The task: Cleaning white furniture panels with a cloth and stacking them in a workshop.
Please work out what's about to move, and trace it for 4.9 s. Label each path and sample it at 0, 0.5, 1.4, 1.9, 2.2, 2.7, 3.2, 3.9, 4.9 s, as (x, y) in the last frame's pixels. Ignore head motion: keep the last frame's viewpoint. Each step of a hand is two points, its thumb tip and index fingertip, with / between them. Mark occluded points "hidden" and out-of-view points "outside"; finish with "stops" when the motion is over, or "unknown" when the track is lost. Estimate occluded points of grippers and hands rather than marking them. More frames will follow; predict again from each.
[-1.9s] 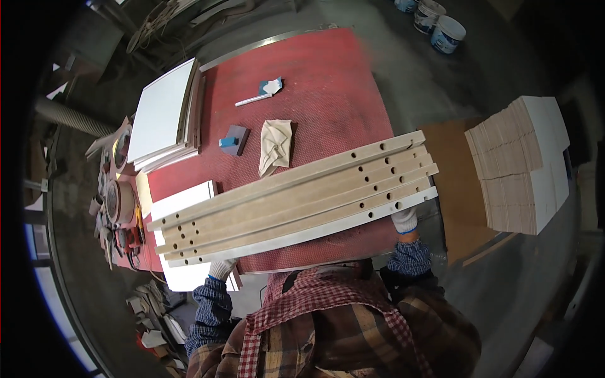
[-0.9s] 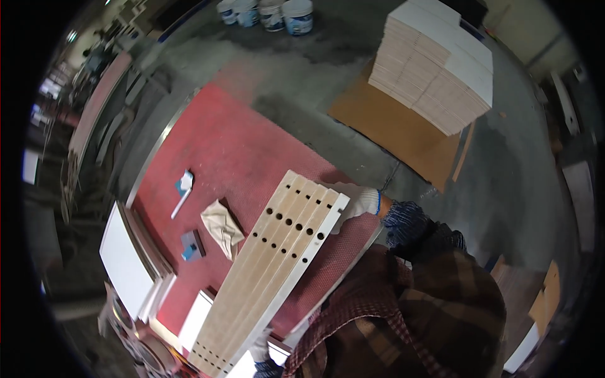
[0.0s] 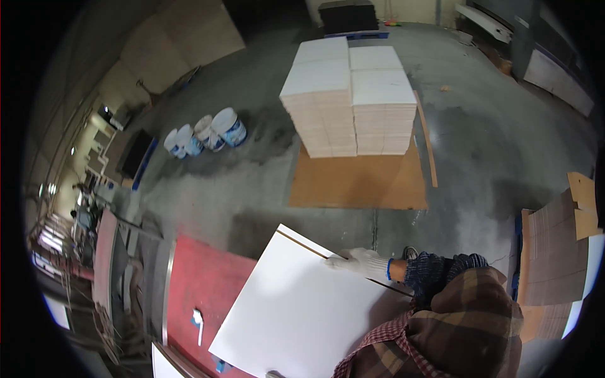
bundle of white furniture panels: (302, 312) (386, 146) (545, 177) (577, 227) (582, 267) hidden hidden hidden hidden
left hand: (255, 319)/(260, 311) (391, 124)/(395, 132) (526, 112)/(521, 127) (582, 168)/(572, 172) (595, 209)/(586, 210) unknown
right hand: (325, 263)/(341, 264) (464, 122)/(457, 143) (575, 226)/(562, 234) (580, 286)/(570, 286) unknown

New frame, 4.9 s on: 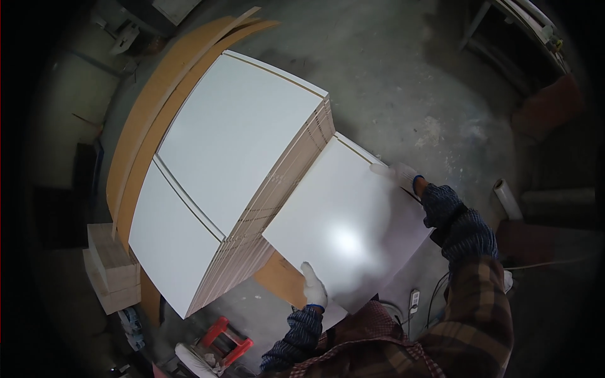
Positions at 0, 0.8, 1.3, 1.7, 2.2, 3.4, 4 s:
bundle of white furniture panels: (348, 219) (354, 227) (356, 232) (366, 225) (375, 225) (367, 222) (374, 228)
left hand: (308, 264)/(322, 264) (315, 270)/(334, 274) (310, 277)/(318, 282) (288, 322)/(293, 322) (266, 345)/(272, 342) (309, 313)/(309, 302) (359, 272)/(347, 282)
right hand: (372, 170)/(387, 178) (416, 234)/(406, 233) (424, 236)/(410, 232) (439, 234)/(418, 234) (382, 296)/(385, 304) (392, 227)/(407, 209) (406, 190)/(417, 189)

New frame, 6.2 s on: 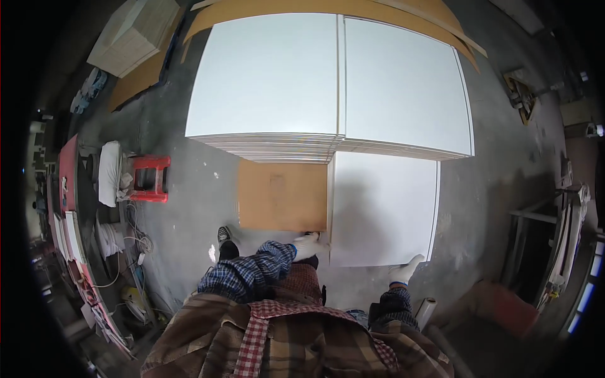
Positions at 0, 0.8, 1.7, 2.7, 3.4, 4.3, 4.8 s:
bundle of white furniture panels: (384, 210) (217, 285) stops
bundle of white furniture panels: (74, 236) (74, 236) (74, 236) (82, 247) (66, 247) (65, 236) (67, 242)
left hand: (329, 246)/(317, 238) (180, 255)/(187, 259) (130, 264)/(134, 263) (117, 261)/(127, 267) (97, 264)/(102, 266) (96, 260)/(100, 264) (104, 270)/(107, 264)
right hand: (426, 257)/(412, 245) (272, 214)/(276, 218) (139, 156)/(139, 166) (106, 208)/(115, 202) (82, 210)/(93, 205) (92, 213)/(97, 208) (90, 212)/(93, 205)

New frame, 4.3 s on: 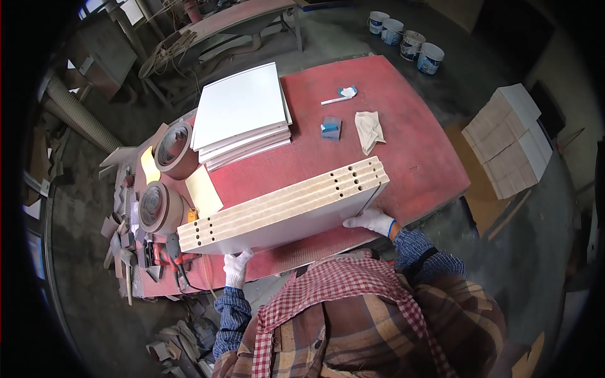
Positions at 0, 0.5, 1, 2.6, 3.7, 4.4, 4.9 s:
bundle of white furniture panels: (285, 213) (295, 244) (290, 239) outside outside outside outside
left hand: (249, 249)/(240, 246) (235, 259)/(249, 258) (251, 260)/(243, 249) outside outside outside outside
right hand: (346, 224)/(349, 214) (360, 242)/(362, 221) (344, 236)/(353, 207) outside outside unknown

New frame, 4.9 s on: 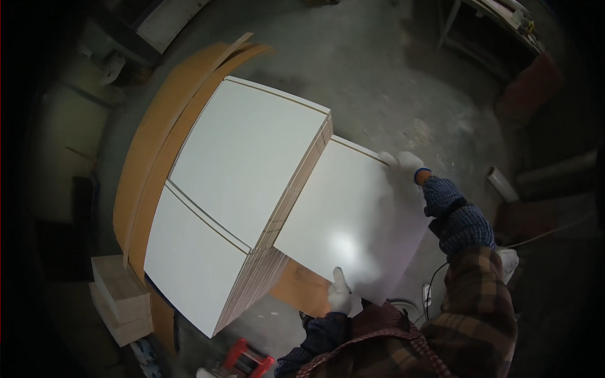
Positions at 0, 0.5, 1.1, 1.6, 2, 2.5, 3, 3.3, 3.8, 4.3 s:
bundle of white furniture panels: (352, 217) (351, 211) (355, 223) (367, 212) (353, 215) (347, 213) stops
left hand: (337, 269)/(344, 281) (334, 265)/(349, 282) (310, 266)/(321, 271) (316, 256)/(319, 269) (317, 257)/(326, 266) (325, 255)/(319, 257) (261, 272)/(268, 268) (167, 282)/(179, 281) (228, 331)/(246, 332) (187, 334)/(198, 327)
right hand: (382, 156)/(397, 168) (394, 151)/(398, 148) (434, 210)/(420, 208) (440, 192)/(443, 188) (383, 176)/(390, 170) (376, 171)/(385, 159) (273, 281)/(256, 285) (249, 319)/(252, 303) (256, 310)/(256, 306) (196, 264)/(204, 256)

